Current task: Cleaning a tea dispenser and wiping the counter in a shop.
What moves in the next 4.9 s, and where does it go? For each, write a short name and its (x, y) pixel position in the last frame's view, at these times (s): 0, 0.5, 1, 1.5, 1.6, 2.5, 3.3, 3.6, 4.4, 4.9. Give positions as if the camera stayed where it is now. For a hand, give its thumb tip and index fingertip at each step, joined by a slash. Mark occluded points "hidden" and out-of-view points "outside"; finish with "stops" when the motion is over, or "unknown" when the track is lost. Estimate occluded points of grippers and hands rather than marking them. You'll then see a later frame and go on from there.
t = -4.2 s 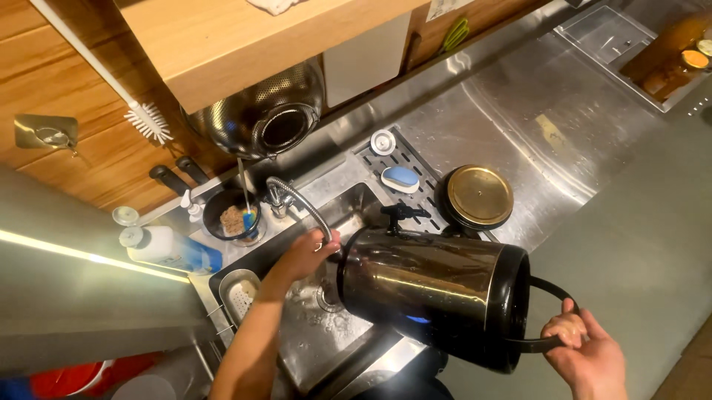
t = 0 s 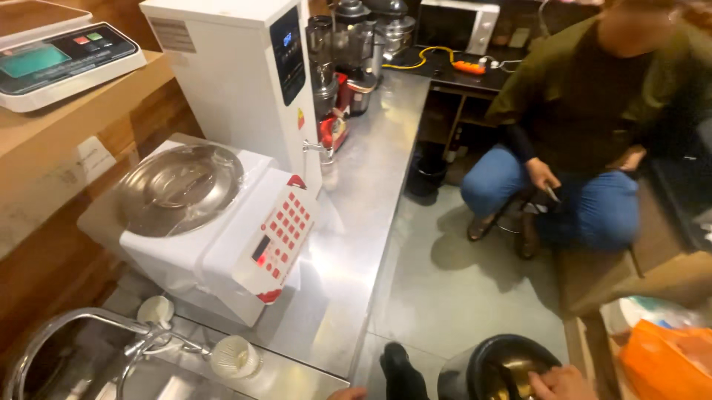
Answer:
steel tea dispenser with black trim: (503, 372) (442, 223) (409, 153) (391, 143) (387, 143) (385, 128) (379, 124) (376, 123) (374, 129) (364, 132)
right hand: (537, 386)/(532, 382) (450, 220)/(463, 223) (372, 130)/(388, 131) (312, 91)/(327, 101) (308, 88)/(323, 98) (319, 77)/(333, 89) (315, 81)/(329, 93) (314, 78)/(328, 91) (310, 82)/(324, 94) (308, 92)/(324, 101)

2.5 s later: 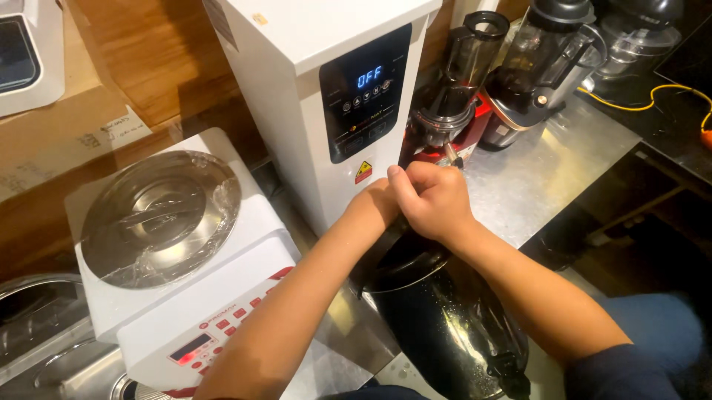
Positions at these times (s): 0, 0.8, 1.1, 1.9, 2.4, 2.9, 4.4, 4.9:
steel tea dispenser with black trim: (445, 317) (441, 299) (438, 295) (429, 302) (412, 291) (449, 347) hidden hidden
left hand: (403, 199)/(400, 202) (396, 205)/(395, 208) (379, 206)/(377, 209) (360, 211)/(356, 216) (378, 264)/(358, 271) (440, 369)/(423, 360) unknown
right hand: (392, 173)/(408, 196) (388, 170)/(403, 194) (388, 167)/(402, 191) (379, 168)/(393, 193) (372, 179)/(390, 201) (446, 294)/(467, 313) unknown

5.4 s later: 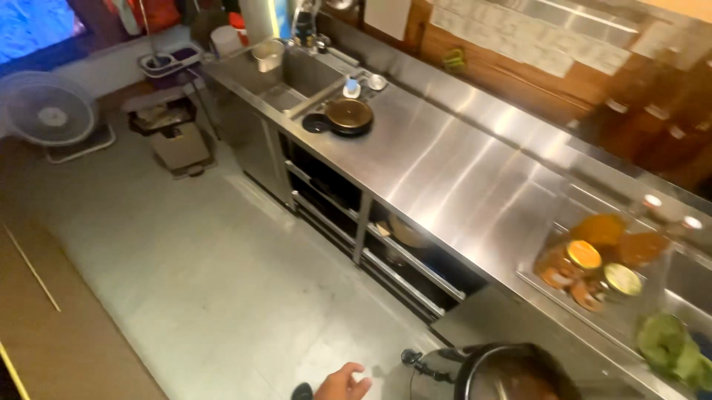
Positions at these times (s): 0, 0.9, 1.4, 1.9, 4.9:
steel tea dispenser with black trim: (495, 376) (294, 43) (282, 10) (284, 5) (411, 84)
left hand: (365, 380)/(358, 368) (247, 72)/(236, 89) (246, 50)/(253, 62) (254, 53)/(257, 60) (380, 119)/(386, 117)
right hand: (609, 360)/(582, 352) (309, 4)/(298, 8) outside outside (446, 126)/(435, 119)

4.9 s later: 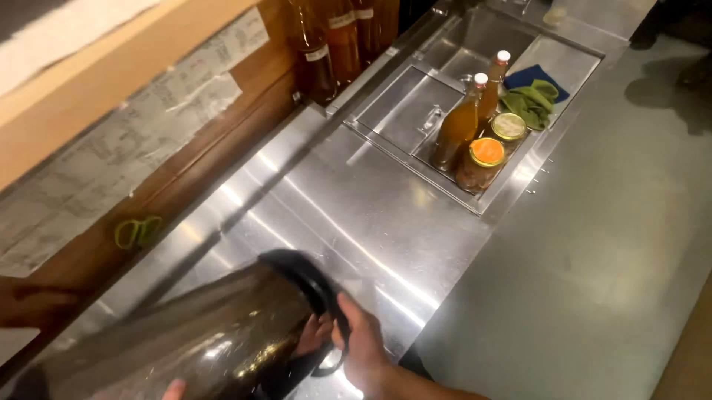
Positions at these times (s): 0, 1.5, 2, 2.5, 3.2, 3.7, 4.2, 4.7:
steel tea dispenser with black trim: (195, 339) hidden (371, 110) (351, 143) (365, 116) (373, 82) (378, 74) (401, 60)
blue cloth: (538, 81) (538, 81) (519, 77) (434, 63) (440, 82) (548, 40) (568, 32) (568, 32)
right hand: (341, 299)/(324, 319) (561, 62)/(559, 70) (519, 73)/(525, 71) (437, 64)/(431, 56) (446, 88)/(439, 83) (565, 36)/(564, 37) (516, 75)/(498, 48) (491, 81)/(482, 64)

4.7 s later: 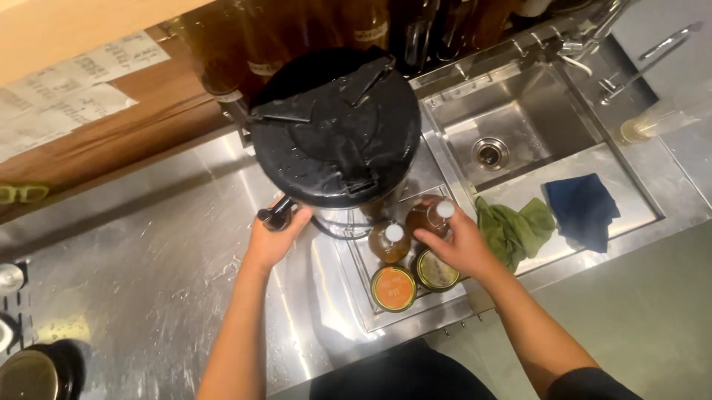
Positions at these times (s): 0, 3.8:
steel tea dispenser with black trim: (337, 144) (392, 148)
right hand: (418, 233)/(425, 203) (325, 318)/(324, 298)

